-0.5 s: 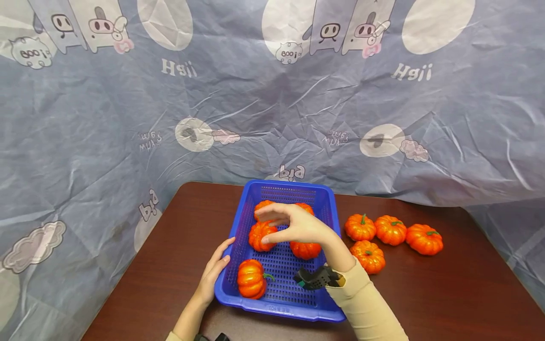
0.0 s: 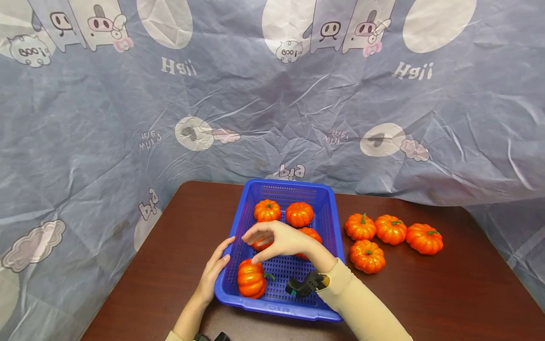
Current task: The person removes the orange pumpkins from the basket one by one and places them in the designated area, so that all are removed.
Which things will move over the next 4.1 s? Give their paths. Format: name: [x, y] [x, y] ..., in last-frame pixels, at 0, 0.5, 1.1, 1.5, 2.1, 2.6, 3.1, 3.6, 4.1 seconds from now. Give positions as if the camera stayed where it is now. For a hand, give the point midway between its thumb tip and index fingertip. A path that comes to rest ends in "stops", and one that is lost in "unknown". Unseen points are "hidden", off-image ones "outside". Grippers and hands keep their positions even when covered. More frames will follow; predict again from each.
orange pumpkin: [252, 278] [251, 279] [254, 276] [261, 266] [293, 238] [342, 227] [385, 230] [404, 242] [407, 253]
right hand: [255, 251] [252, 272] [256, 274] [262, 262] [298, 232] [352, 222] [399, 228] [416, 238] [416, 245]

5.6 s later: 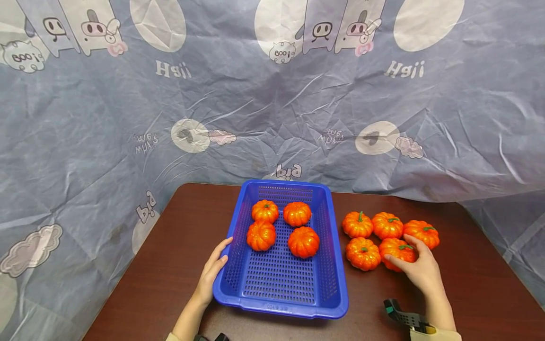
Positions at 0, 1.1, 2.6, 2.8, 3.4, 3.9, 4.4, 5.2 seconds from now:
orange pumpkin: [304, 242] [304, 242] [302, 242] [303, 242] [301, 248] [298, 248] [294, 236] [330, 207]
right hand: [403, 245] [375, 212] [299, 230] [299, 233] [302, 243] [302, 247] [298, 233] [342, 204]

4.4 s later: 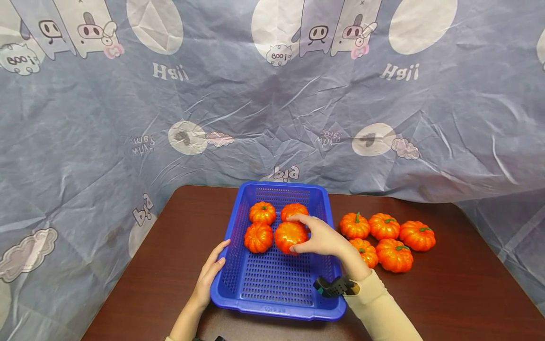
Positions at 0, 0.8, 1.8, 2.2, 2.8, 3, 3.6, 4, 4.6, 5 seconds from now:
orange pumpkin: [291, 238] [326, 209] [408, 223] [432, 235] [443, 252] [444, 257] [437, 262] [433, 263] stops
right hand: [296, 234] [339, 205] [426, 223] [445, 236] [458, 254] [458, 256] [446, 266] [442, 264] [450, 244] [426, 213]

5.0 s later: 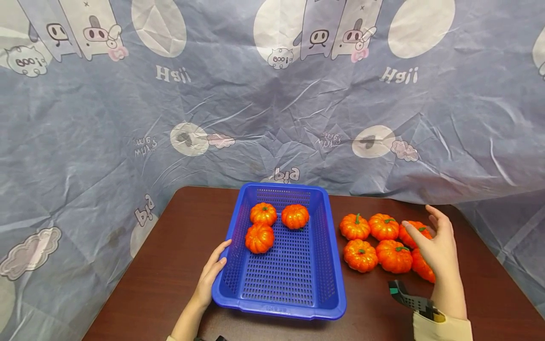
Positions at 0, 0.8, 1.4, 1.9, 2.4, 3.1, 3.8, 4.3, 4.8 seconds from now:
orange pumpkin: [295, 217] [295, 217] [295, 217] [295, 217] [291, 215] [288, 218] [287, 219] [290, 205] [315, 196]
right hand: [425, 214] [338, 176] [297, 190] [292, 201] [294, 214] [295, 218] [294, 217] [296, 202] [324, 192]

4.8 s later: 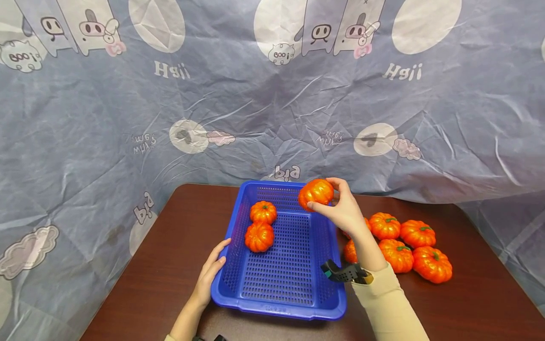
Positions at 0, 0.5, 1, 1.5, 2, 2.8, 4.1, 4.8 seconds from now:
orange pumpkin: [316, 195] [358, 208] [380, 235] [375, 272] [371, 289] [366, 292] [370, 297] [370, 297]
right hand: [325, 192] [367, 203] [389, 231] [376, 268] [370, 287] [370, 284] [310, 199] [265, 207]

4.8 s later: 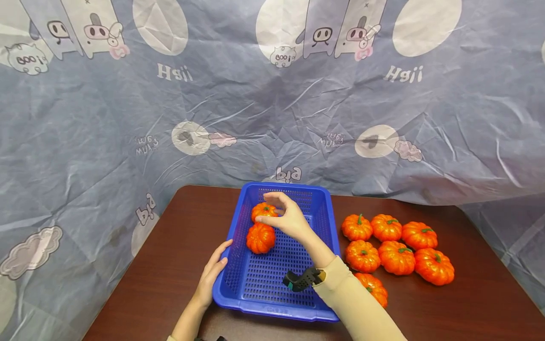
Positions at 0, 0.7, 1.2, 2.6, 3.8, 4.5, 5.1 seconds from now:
orange pumpkin: [261, 239] [261, 238] [259, 239] [268, 220] [378, 240] [409, 275] [412, 293]
right hand: [266, 208] [263, 229] [267, 237] [276, 217] [390, 236] [420, 268] [417, 283]

